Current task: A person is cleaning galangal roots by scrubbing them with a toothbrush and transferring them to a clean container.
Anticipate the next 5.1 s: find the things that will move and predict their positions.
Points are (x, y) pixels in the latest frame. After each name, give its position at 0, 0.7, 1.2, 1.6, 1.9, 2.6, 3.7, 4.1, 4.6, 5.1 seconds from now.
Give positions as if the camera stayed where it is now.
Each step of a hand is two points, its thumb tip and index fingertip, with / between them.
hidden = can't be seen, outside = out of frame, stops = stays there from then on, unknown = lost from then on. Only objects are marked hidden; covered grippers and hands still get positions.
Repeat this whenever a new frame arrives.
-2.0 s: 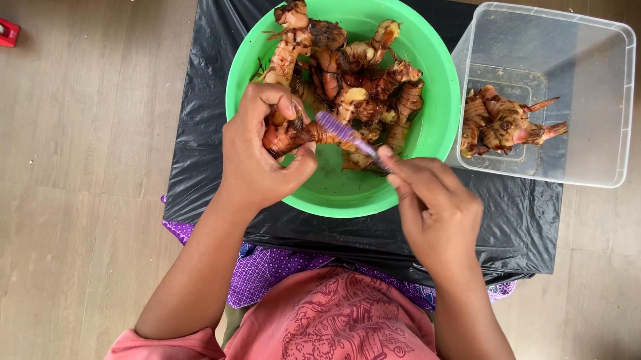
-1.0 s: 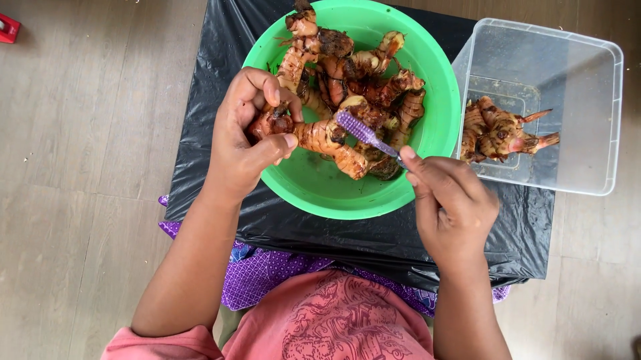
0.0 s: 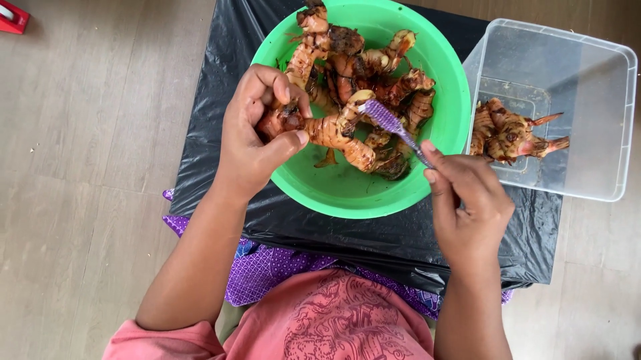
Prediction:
purple toothbrush: (412, 144) (408, 141) (413, 157) (412, 157) (381, 176) (413, 152) (392, 159) (432, 119) (364, 91) (399, 104)
branched reddish galangal root: (322, 131) (323, 133) (319, 126) (318, 127) (319, 125) (319, 125) (317, 118) (322, 125) (325, 130) (324, 120)
left hand: (299, 137)/(284, 99) (301, 141)/(286, 105) (295, 136)/(277, 99) (296, 136)/(276, 101) (298, 138)/(280, 103) (296, 139)/(279, 106) (293, 133)/(273, 102) (301, 139)/(282, 112) (306, 144)/(289, 115) (302, 136)/(286, 107)
right hand: (429, 170)/(431, 150) (427, 166)/(427, 147) (426, 184)/(428, 158) (424, 185)/(425, 159) (403, 197)/(395, 174) (425, 182)/(426, 157) (412, 185)/(408, 162) (409, 160)/(425, 124) (366, 135)/(365, 130) (375, 162)/(386, 156)

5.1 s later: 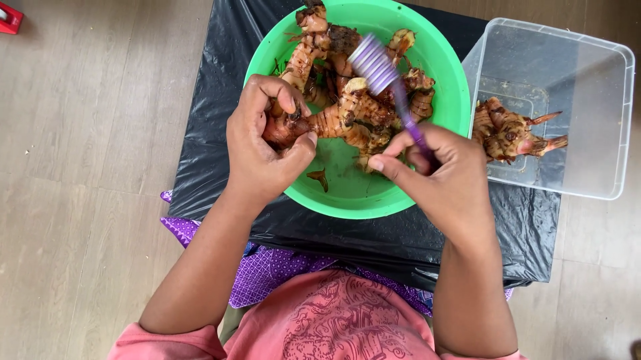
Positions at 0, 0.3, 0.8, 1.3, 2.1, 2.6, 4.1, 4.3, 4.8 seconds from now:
purple toothbrush: (403, 106) (385, 113) (392, 105) (352, 89) (395, 151) (387, 143) (433, 129) (433, 137) (456, 128)
branched reddish galangal root: (327, 122) (328, 123) (328, 120) (333, 136) (322, 114) (332, 114) (347, 140) (345, 139) (336, 124)
left hand: (305, 138)/(289, 109) (308, 139)/(295, 111) (310, 138)/(297, 109) (318, 156)/(308, 128) (299, 132)/(282, 88) (319, 146)/(326, 143) (337, 161)/(336, 169) (337, 166)/(331, 172) (312, 157)/(307, 165)
right hand: (378, 164)/(390, 158) (387, 154)/(381, 146) (379, 154)/(379, 139) (359, 126)/(354, 111) (413, 186)/(410, 154) (413, 171)/(408, 143) (456, 159)/(461, 133) (451, 170)/(457, 141) (472, 164)/(475, 129)

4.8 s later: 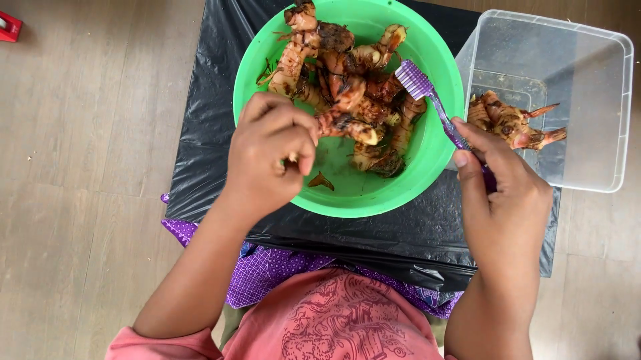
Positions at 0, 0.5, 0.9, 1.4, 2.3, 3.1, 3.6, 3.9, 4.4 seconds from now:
purple toothbrush: (447, 124) (456, 132) (455, 131) (454, 134) (442, 140) (443, 139) (374, 161) (419, 128) (385, 137)
branched reddish galangal root: (327, 124) (333, 136) (339, 138) (325, 134) (334, 137) (334, 122) (341, 121) (339, 117) (332, 113)
left hand: (305, 158)/(299, 166) (327, 127)/(346, 86) (337, 117)/(335, 87) (334, 138)/(313, 113) (321, 148)/(310, 137) (299, 150)/(292, 134) (331, 151)/(337, 110) (335, 148)/(326, 112) (328, 138)/(319, 102)
right hand: (464, 160)/(465, 125) (470, 165)/(475, 133) (470, 163)/(476, 133) (464, 165)/(471, 136) (456, 170)/(462, 140) (436, 175)/(439, 148) (397, 185)/(394, 160) (436, 147)/(439, 125) (410, 157)/(407, 132)

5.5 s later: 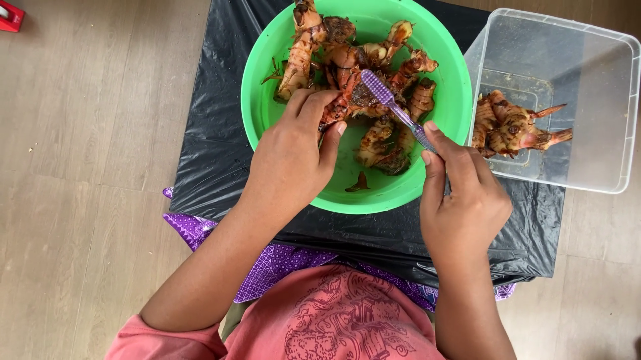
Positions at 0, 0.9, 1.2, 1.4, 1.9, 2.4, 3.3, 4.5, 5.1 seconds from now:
purple toothbrush: (414, 128) (434, 127) (442, 126) (425, 143) (414, 157) (423, 156) (423, 156) (371, 100) (398, 77)
branched reddish galangal root: (338, 108) (348, 111) (349, 112) (346, 115) (344, 112) (349, 114) (349, 113) (352, 123) (354, 122)
left hand: (336, 129)/(331, 95) (327, 137)/(338, 97) (325, 140)/(338, 98) (323, 139)/(336, 103) (321, 139)/(336, 100) (325, 138)/(340, 104) (324, 139)/(339, 104) (328, 140)/(345, 112) (329, 147)/(348, 114)
right hand: (431, 153)/(438, 128) (446, 154)/(452, 132) (456, 149)/(463, 128) (435, 171)/(442, 144) (434, 181)/(436, 155) (444, 169)/(447, 152) (446, 172)/(448, 152) (385, 126)/(394, 115) (393, 120)/(395, 114)

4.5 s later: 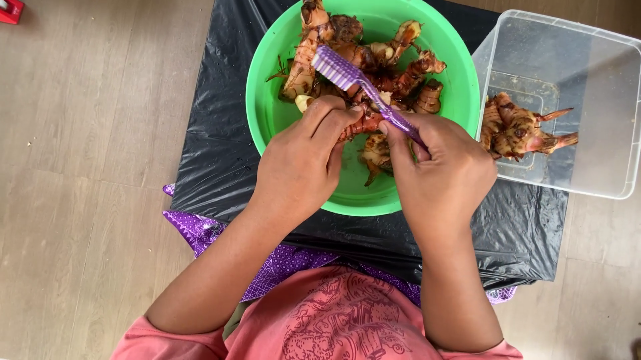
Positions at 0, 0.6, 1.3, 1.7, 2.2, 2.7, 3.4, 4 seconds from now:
purple toothbrush: (379, 102) (406, 79) (366, 96) (406, 83) (424, 103) (427, 154) (398, 154) (418, 145)
branched reddish galangal root: (359, 124) (361, 123) (359, 123) (361, 120) (355, 119) (348, 125) (342, 118) (344, 115)
left hand: (334, 141)/(352, 114) (335, 148)/(355, 115) (336, 138)/(351, 115) (335, 144)/(354, 113) (343, 142)/(342, 108) (340, 147)/(335, 116) (332, 145)/(328, 74) (329, 135)/(342, 105)
right hand: (392, 128)/(402, 117) (400, 122)/(402, 116) (388, 128)/(392, 116) (404, 119)/(406, 120) (443, 141)/(452, 109) (449, 185)/(461, 176) (423, 176)/(428, 171) (440, 168)/(450, 169)

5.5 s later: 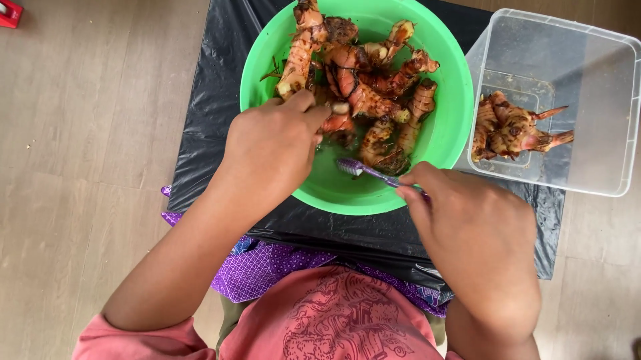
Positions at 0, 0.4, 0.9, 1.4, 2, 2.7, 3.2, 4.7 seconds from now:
purple toothbrush: (391, 181) (399, 146) (388, 142) (419, 150) (424, 152) (392, 144) (422, 163) (420, 161)
left hand: (310, 136)/(322, 113) (323, 124)/(319, 100) (321, 134)/(318, 110) (325, 134)/(321, 111) (325, 135)/(318, 109) (328, 137)/(317, 118) (316, 126)/(313, 103) (327, 136)/(318, 121)
right hand: (413, 181)/(426, 184) (422, 166)/(431, 152) (406, 165)/(414, 155) (433, 166)/(443, 157) (440, 170)/(451, 162) (410, 174)/(417, 163) (433, 189)/(446, 181) (444, 183)/(438, 176)

